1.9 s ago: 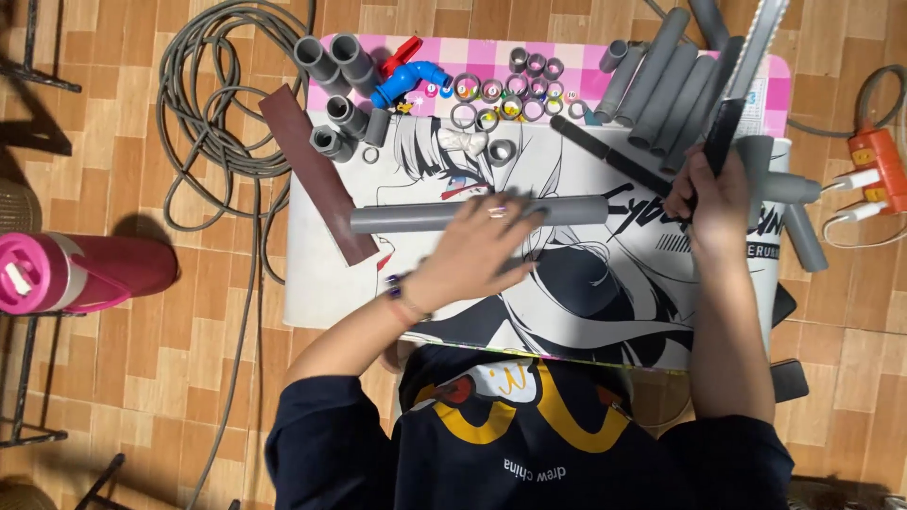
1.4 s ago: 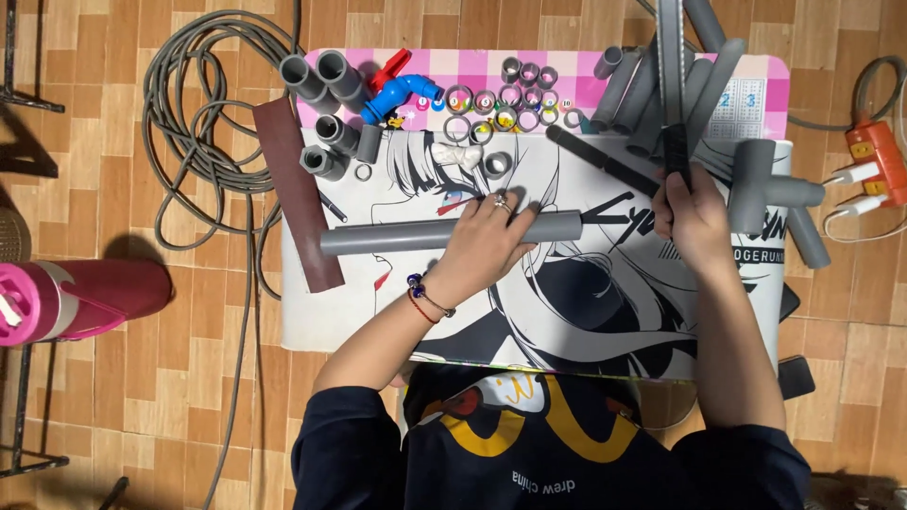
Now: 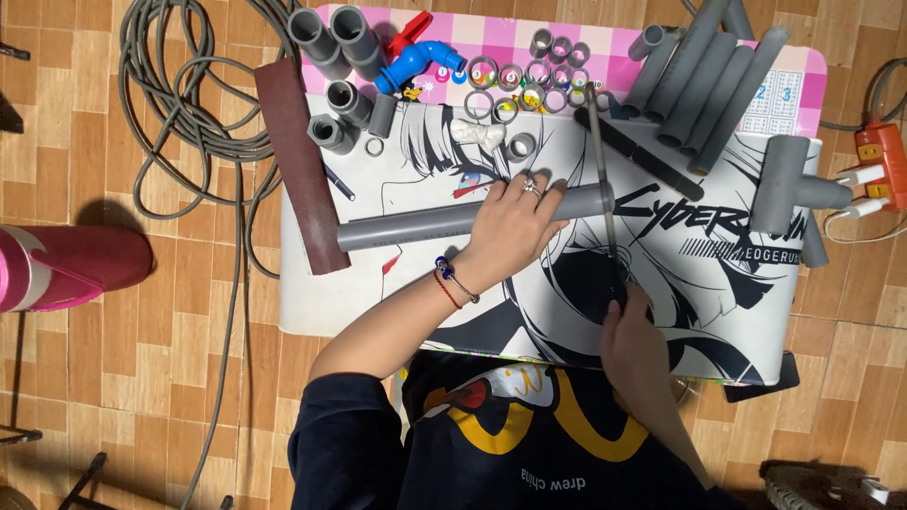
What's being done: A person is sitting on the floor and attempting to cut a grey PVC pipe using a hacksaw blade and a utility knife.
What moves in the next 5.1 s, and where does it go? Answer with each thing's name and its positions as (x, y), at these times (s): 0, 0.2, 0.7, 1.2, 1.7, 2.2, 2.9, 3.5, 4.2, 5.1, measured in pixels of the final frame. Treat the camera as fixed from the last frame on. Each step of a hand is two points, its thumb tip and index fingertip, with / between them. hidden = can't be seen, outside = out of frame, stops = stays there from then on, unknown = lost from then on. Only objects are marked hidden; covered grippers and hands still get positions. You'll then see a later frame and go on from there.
black-handled hacksaw: (607, 201) (606, 197) (604, 197) (604, 198) (604, 199) (601, 191) (646, 180) (605, 198) (603, 191) (604, 198)
right hand: (620, 306)/(628, 289) (607, 303)/(615, 290) (606, 300)/(611, 293) (604, 301)/(610, 291) (615, 302)/(612, 299) (613, 293)/(609, 287) (635, 297)/(628, 286) (613, 301)/(618, 295) (611, 295)/(623, 291) (615, 301)/(626, 295)

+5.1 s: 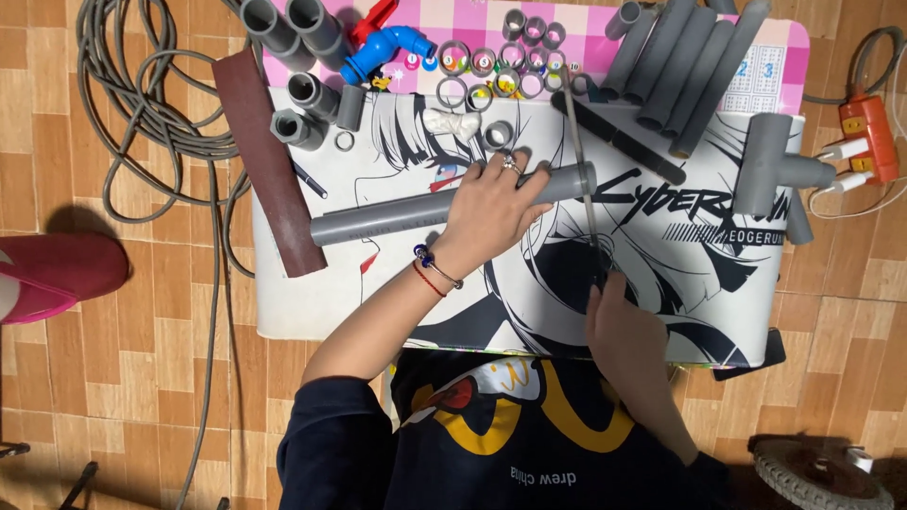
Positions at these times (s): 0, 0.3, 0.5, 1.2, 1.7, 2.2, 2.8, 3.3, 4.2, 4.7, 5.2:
black-handled hacksaw: (584, 181) (588, 195) (582, 165) (587, 190) (589, 190) (595, 208) (584, 163) (584, 154) (627, 197) (645, 183) (602, 197)
right hand: (597, 286)/(608, 278) (604, 301)/(615, 291) (594, 272)/(608, 264) (601, 297)/(619, 284) (608, 303)/(623, 293) (616, 314)/(630, 294) (594, 263)/(606, 253) (591, 265)/(607, 254) (649, 299)/(656, 304) (651, 298)/(652, 296) (617, 301)/(623, 294)

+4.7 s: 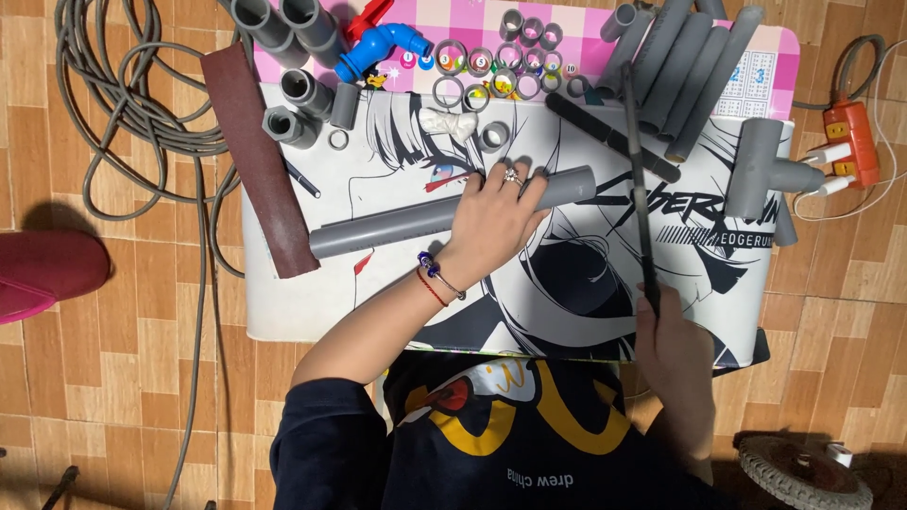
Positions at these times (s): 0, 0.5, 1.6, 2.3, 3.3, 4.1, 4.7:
black-handled hacksaw: (639, 187) (597, 200) (585, 197) (577, 186) (650, 93) (763, 130) (616, 174)
long flat black file: (612, 137) (612, 137) (612, 137) (612, 137) (603, 146) (736, 126) (711, 117)
right hand: (646, 300)/(646, 298) (612, 303)/(618, 296) (599, 295)/(608, 288) (591, 288)/(601, 281) (628, 177)/(653, 160) (714, 173)/(711, 189) (624, 270)/(616, 268)

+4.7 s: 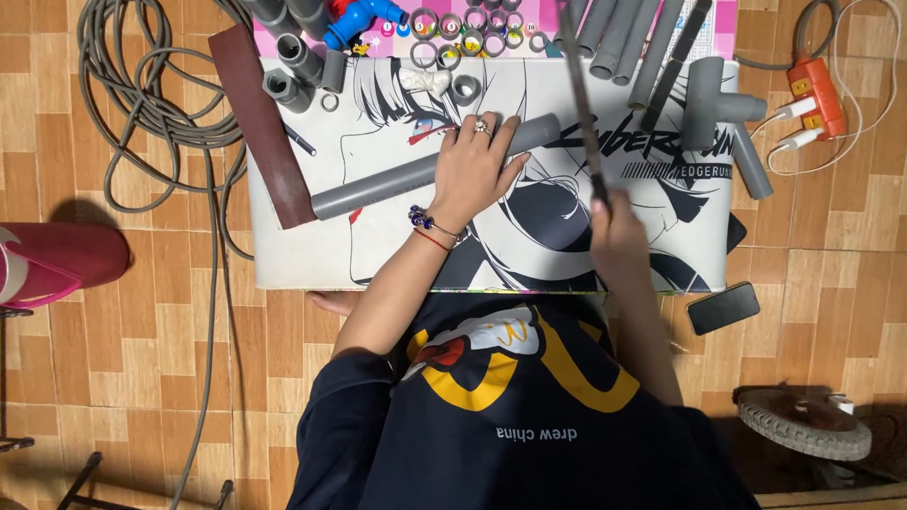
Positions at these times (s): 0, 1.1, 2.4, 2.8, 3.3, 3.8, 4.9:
long grey PVC pipe: (437, 167) (428, 164) (388, 174) (388, 174) (388, 174) (426, 180) (398, 168)
black-handled hacksaw: (584, 111) (566, 133) (683, 62) (619, 87) (570, 139) hidden (590, 157)
left hand: (528, 152)/(515, 116) (519, 132)/(499, 95) outside outside (484, 47)/outside (531, 160)/(520, 128) (529, 140)/(518, 118)
right hand: (599, 202)/(593, 205) (590, 222)/(589, 229) (638, 157)/(615, 164) (590, 177)/(571, 179) (570, 230)/(557, 216) (598, 258)/(612, 244) (587, 240)/(589, 240)

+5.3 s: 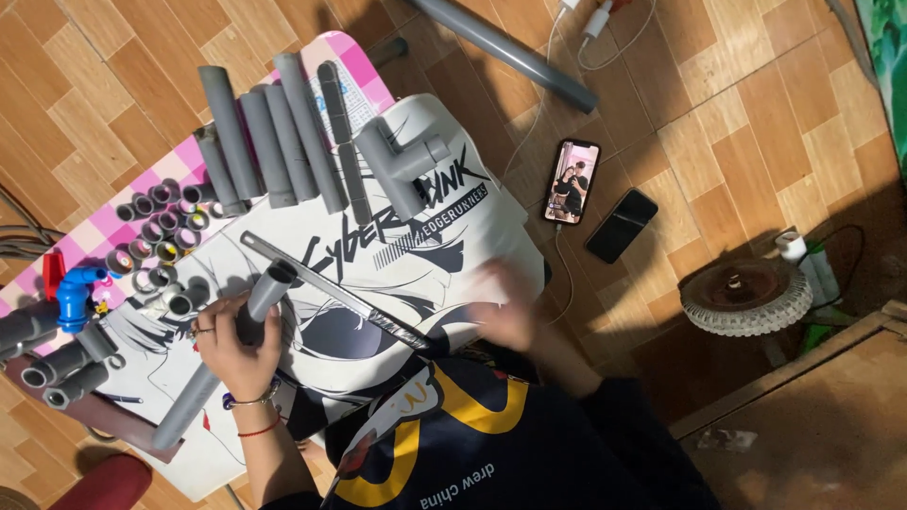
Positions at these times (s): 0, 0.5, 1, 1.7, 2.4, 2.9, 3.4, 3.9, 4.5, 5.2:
smartphone with lit screen: (571, 181) (575, 182) (570, 186) (576, 187) (583, 190) (587, 168) (585, 175) (584, 170) (715, 183) (708, 197)
left hand: (276, 304)/(249, 299) (276, 306)/(249, 296) (272, 304)/(244, 297) (282, 290)/(252, 280) (295, 297)/(265, 294) (291, 295)/(263, 289) stops
right hand: (474, 299)/(475, 277) (564, 218)/(582, 185) (578, 200)/(593, 188) (583, 200)/(597, 193) (588, 199)/(605, 196) (593, 190)/(604, 193) (591, 196)/(599, 202) (551, 183)/(585, 188) (659, 184)/(739, 225) (648, 193)/(739, 250)

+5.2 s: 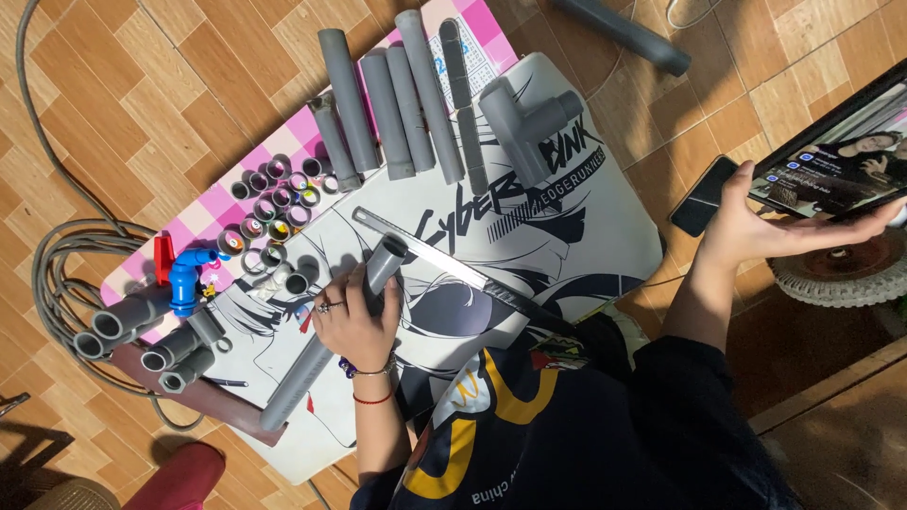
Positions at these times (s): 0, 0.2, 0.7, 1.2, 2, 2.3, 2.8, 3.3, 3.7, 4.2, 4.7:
long grey PVC pipe: (332, 334) (331, 334) (331, 329) (326, 325) (328, 324) (329, 322) stops
black-handled hacksaw: (462, 271) (462, 271) (462, 271) (462, 271) (445, 250) (446, 252) (431, 246) (439, 244) (439, 246) (415, 248) (435, 259)
smartphone with lit screen: (839, 153) (840, 151) (827, 116) (641, 131) (610, 145) (610, 145) (610, 145) (610, 145) (610, 145) (610, 145) hidden
left hand: (390, 277)/(360, 265) (392, 276)/(361, 263) (390, 270)/(360, 259) (389, 264)/(361, 256) (389, 261)/(362, 256) (380, 262)/(358, 258) (382, 261)/(361, 254) (382, 259)/(357, 248) (385, 257)/(360, 253) (378, 261)/(355, 253) (377, 258)/(350, 249)
right hand: (756, 155)/(878, 207) (755, 152)/(882, 205) (740, 137)/(869, 174) (636, 153)/(672, 137) (523, 293)/(540, 270) (530, 292)/(554, 297) (517, 290)/(530, 274) (532, 292)/(547, 279) (527, 297)/(548, 283) (509, 298)/(520, 277) (536, 303)/(554, 297)

